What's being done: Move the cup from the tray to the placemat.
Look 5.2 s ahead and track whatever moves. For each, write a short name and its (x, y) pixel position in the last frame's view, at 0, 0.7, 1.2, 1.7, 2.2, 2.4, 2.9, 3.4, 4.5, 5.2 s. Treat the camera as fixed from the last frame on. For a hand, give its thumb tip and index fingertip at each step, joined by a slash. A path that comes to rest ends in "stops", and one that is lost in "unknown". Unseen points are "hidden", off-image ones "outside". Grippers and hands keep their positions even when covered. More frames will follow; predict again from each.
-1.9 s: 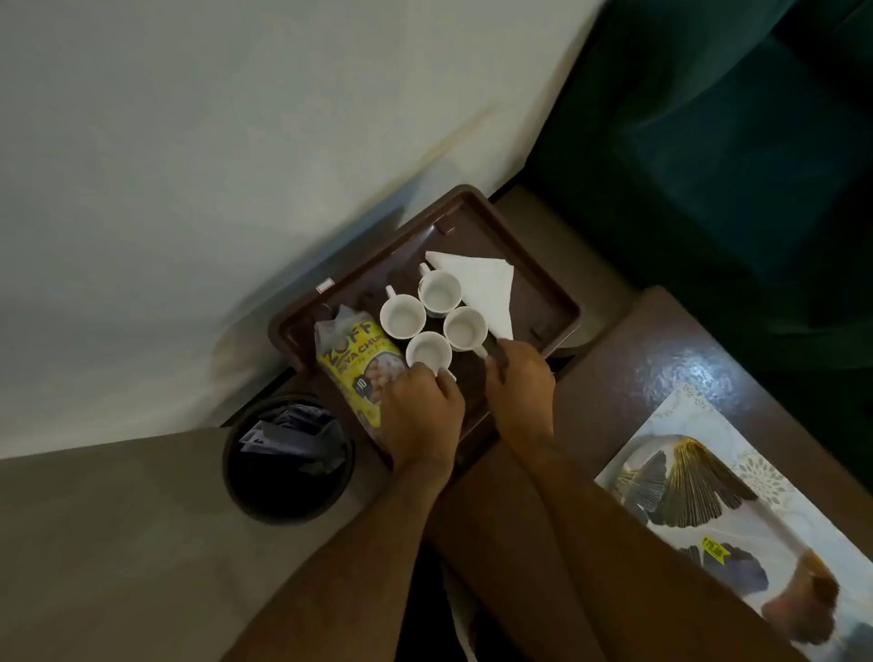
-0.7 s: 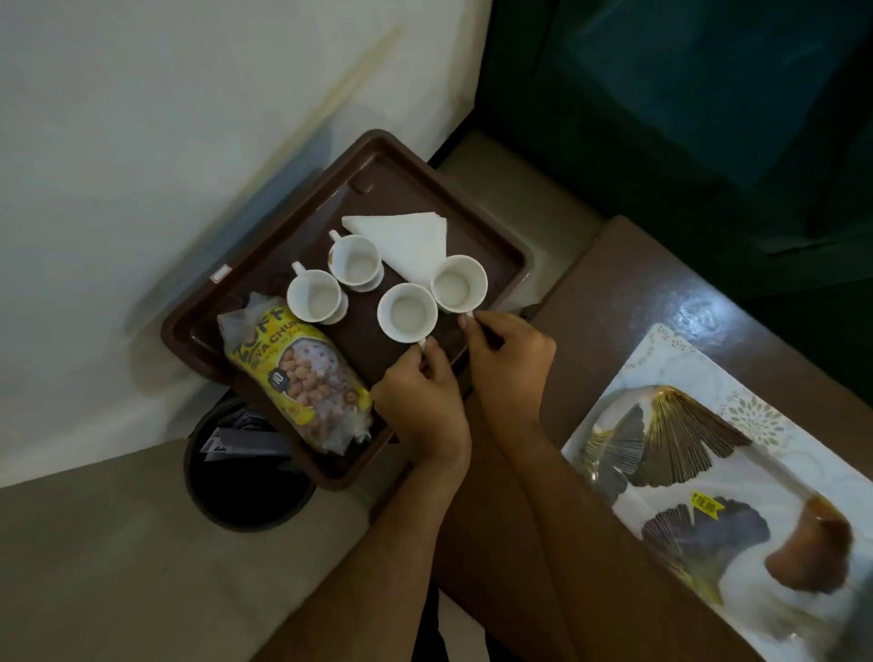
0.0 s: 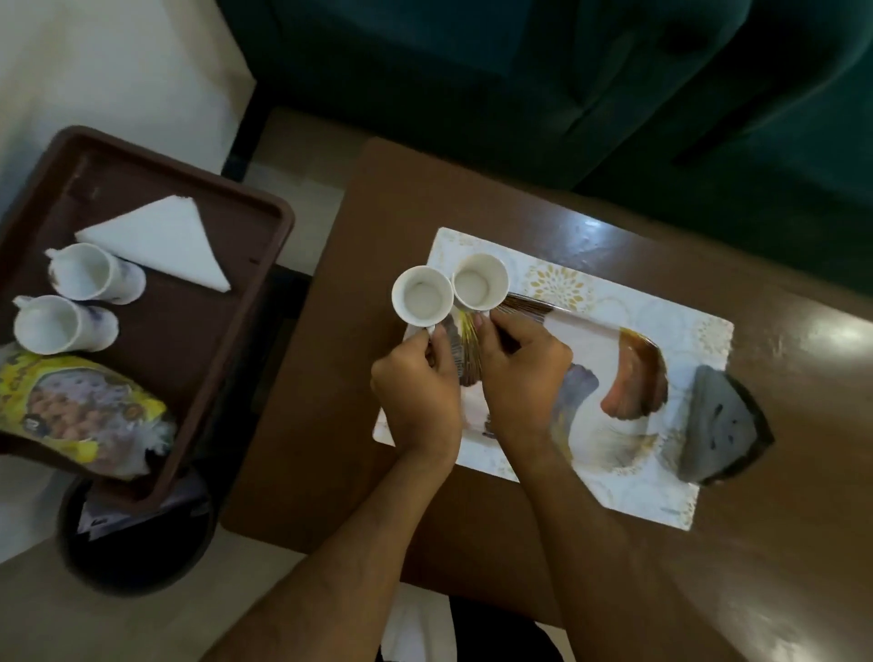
white cup: (423, 296) (512, 381) (510, 393) stops
white cup: (480, 281) (571, 386) (574, 408) (576, 410) (576, 416) stops
white cup: (61, 326) (61, 326) (61, 326) (61, 326) (61, 326) (61, 326) (61, 326) (61, 326) (61, 326) (99, 309)
white cup with chipped rim: (93, 274) (93, 274) (93, 274) (93, 274) (93, 274) (93, 274) (93, 274) (93, 274) (93, 274) (147, 269)
left hand: (434, 325)/(443, 359) (515, 411)/(513, 436) (512, 421)/(507, 449) (515, 425)/(511, 447) (515, 427)/(508, 447) (516, 428)/(508, 445) (519, 428)/(501, 445) (412, 379)/(372, 337) (71, 365)/(32, 303) (78, 344)/(34, 296)
right hand: (485, 315)/(479, 326) (568, 417)/(563, 424) (568, 437)/(565, 442) (570, 440)/(568, 441) (569, 444)/(567, 447) (568, 443)/(566, 445) (584, 445)/(612, 439) (458, 376)/(506, 328) (117, 299)/(35, 259) (161, 272)/(108, 233)

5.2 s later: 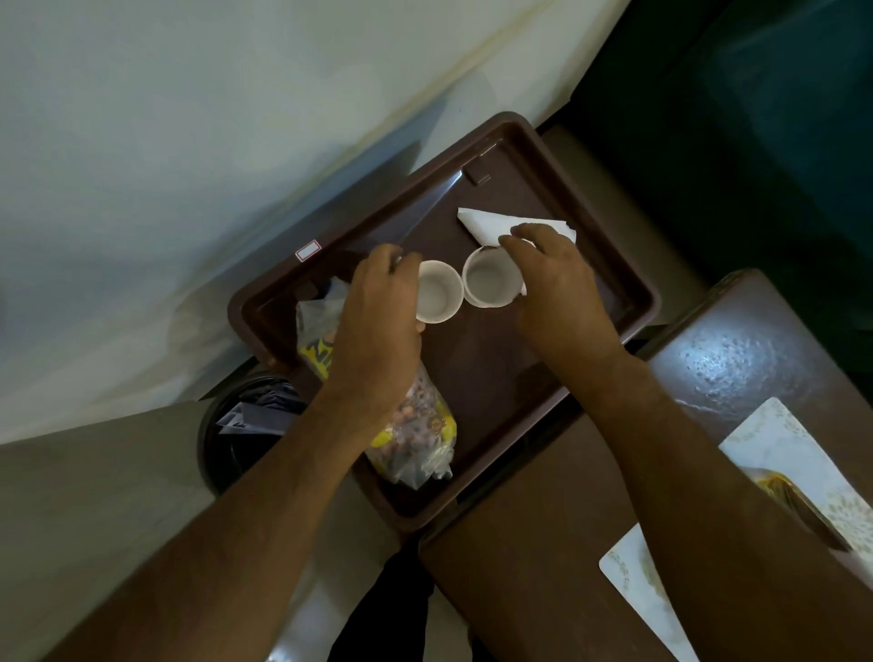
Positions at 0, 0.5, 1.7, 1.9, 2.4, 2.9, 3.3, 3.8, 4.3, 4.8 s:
white cup: (436, 292) (449, 290) (465, 287) (515, 299) (739, 438) outside outside (860, 583) (869, 590) outside
white cup with chipped rim: (491, 277) (504, 266) (529, 290) (584, 306) (806, 457) outside outside outside stops
left hand: (419, 325)/(418, 264) (442, 319)/(415, 320) (476, 324)/(483, 346) (525, 339)/(530, 374) (744, 483)/(735, 488) outside/(863, 643) outside/(859, 628) (820, 589)/(795, 588) (822, 586)/(814, 563) (831, 559)/(850, 540)
right hand: (527, 302)/(508, 241) (520, 297)/(523, 298) (529, 327)/(520, 344) (579, 344)/(571, 356) (787, 495)/(771, 525) outside outside outside outside outside

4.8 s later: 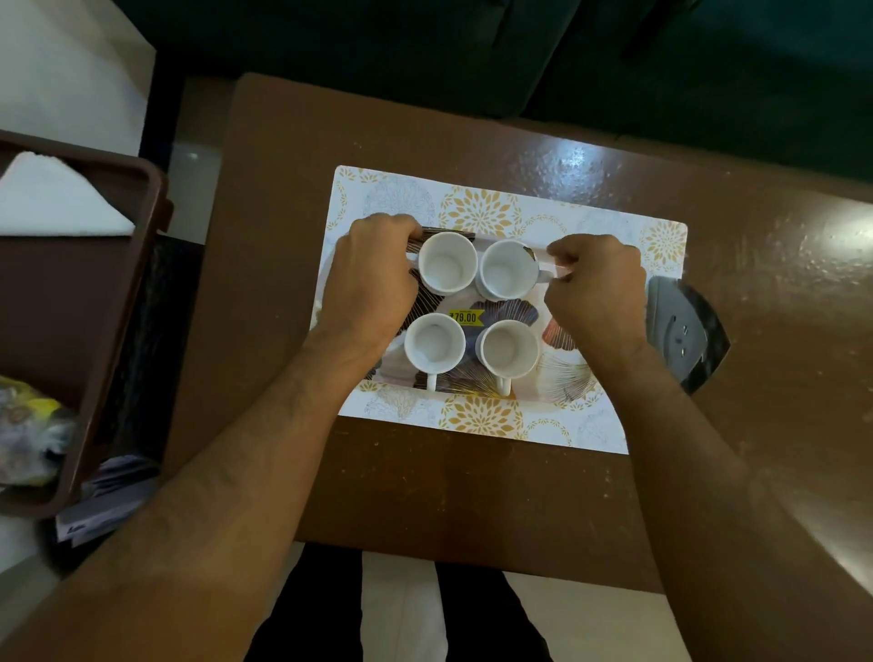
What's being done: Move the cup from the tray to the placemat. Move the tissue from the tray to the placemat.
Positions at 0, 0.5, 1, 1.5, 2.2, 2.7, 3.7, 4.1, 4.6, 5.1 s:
folded white tissue: (49, 201) (49, 201) (49, 201) (49, 201) (49, 201) (49, 201) (49, 201) (49, 201) (42, 200) (64, 217)
left hand: (404, 260)/(416, 232) (484, 279)/(444, 216) (477, 288)/(428, 214) (469, 290)/(432, 223) (467, 296)/(437, 222) (469, 298)/(437, 223) (107, 251)/(77, 221) outside (15, 235)/(6, 223) outside
right hand: (557, 280)/(554, 247) (483, 282)/(524, 258) (486, 280)/(542, 239) (492, 288)/(530, 245) (494, 287)/(532, 253) (493, 290)/(533, 254) (143, 235)/(182, 179) (28, 241)/(52, 199) (54, 221)/(74, 181) (51, 234)/(80, 201)

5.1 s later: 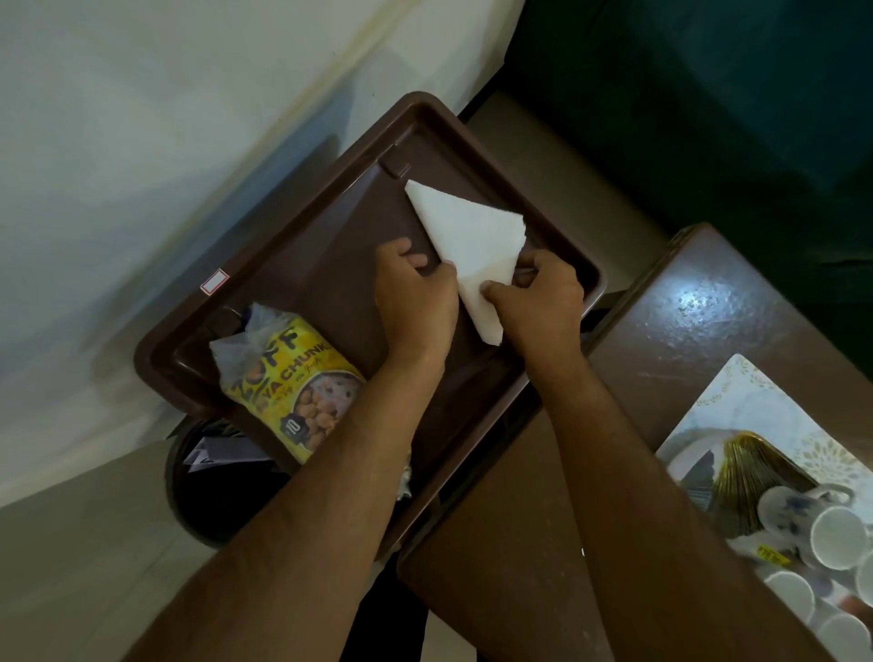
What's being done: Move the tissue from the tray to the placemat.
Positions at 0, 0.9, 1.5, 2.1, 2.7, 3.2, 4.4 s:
folded white tissue: (475, 248) (517, 271) (700, 397) outside outside outside outside
left hand: (448, 261)/(408, 235) (512, 272)/(498, 247) (696, 356)/(687, 346) outside outside outside outside
right hand: (490, 281)/(517, 257) (528, 277)/(563, 254) (729, 388)/(773, 352) outside outside outside outside

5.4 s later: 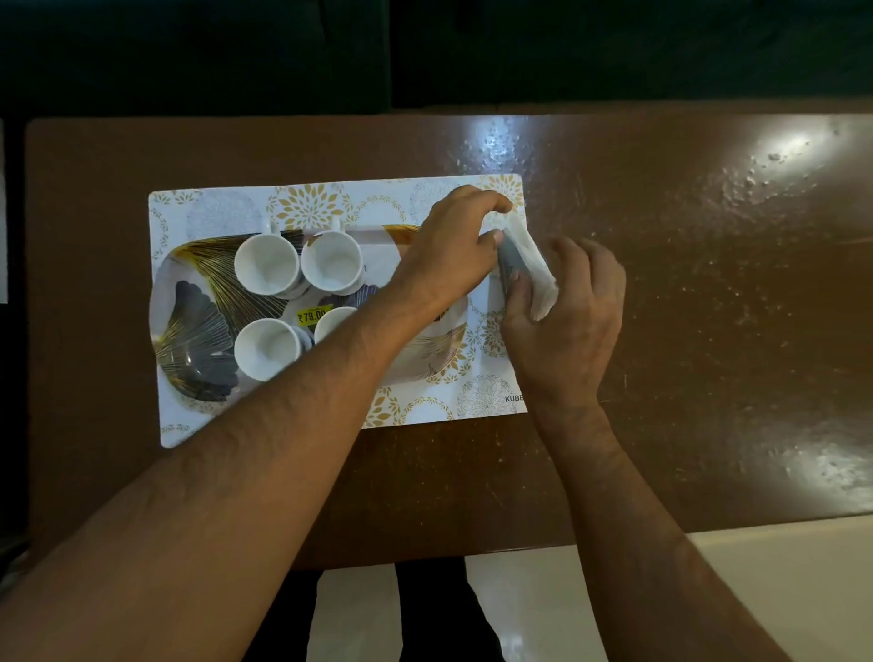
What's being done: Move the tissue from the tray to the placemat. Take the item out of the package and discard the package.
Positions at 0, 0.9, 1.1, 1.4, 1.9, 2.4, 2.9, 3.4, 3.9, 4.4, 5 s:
folded white tissue: (529, 262) (310, 305) (310, 305) hidden hidden hidden hidden hidden hidden hidden hidden
left hand: (495, 232)/(506, 204) outside outside outside outside outside outside outside outside outside outside
right hand: (528, 270)/(558, 244) (33, 264)/(69, 197) outside outside outside outside outside outside outside outside outside

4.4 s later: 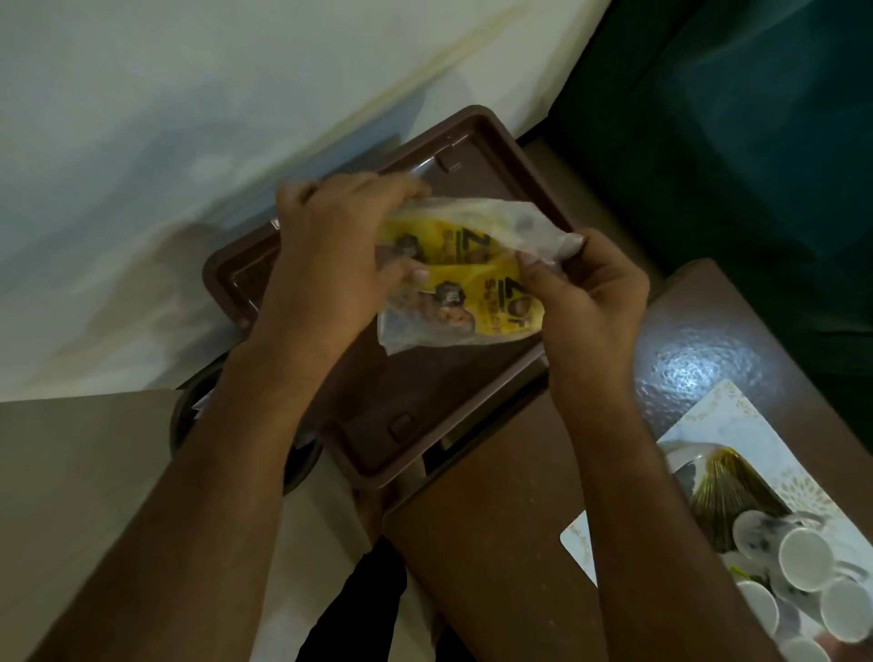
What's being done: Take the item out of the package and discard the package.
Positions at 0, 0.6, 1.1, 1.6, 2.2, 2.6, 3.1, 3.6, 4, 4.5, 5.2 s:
clear plastic zip bag: (464, 270) (480, 230) (493, 230) (485, 214) (470, 223) (493, 202) (504, 140) (469, 134) (471, 193) (458, 250) (455, 286)
yellow soya chunks packet: (471, 300) (467, 301) (481, 313) (459, 297) (462, 330) (485, 323) (511, 326) stops
yellow soya chunks packet: (443, 242) (453, 237) (472, 255) (460, 244) (449, 281) (473, 271) (507, 262) (469, 244) stops
left hand: (432, 269)/(421, 199) (441, 226)/(363, 154) (396, 186)/(410, 213) (388, 146)/(392, 158) (404, 175)/(400, 188) (438, 220)/(398, 173) (413, 129)/(373, 113) (358, 148)/(362, 101) (403, 227)/(372, 108) (390, 262)/(379, 264) (485, 276)/(412, 246)
right hand: (527, 257)/(530, 263) (542, 261)/(534, 253) (579, 239)/(574, 245) (546, 253)/(543, 242) (536, 241)/(553, 220) (532, 253)/(548, 229) (555, 196)/(578, 175) (608, 169)/(648, 160) (587, 225)/(580, 159) (514, 284)/(536, 279) (460, 283)/(452, 274)

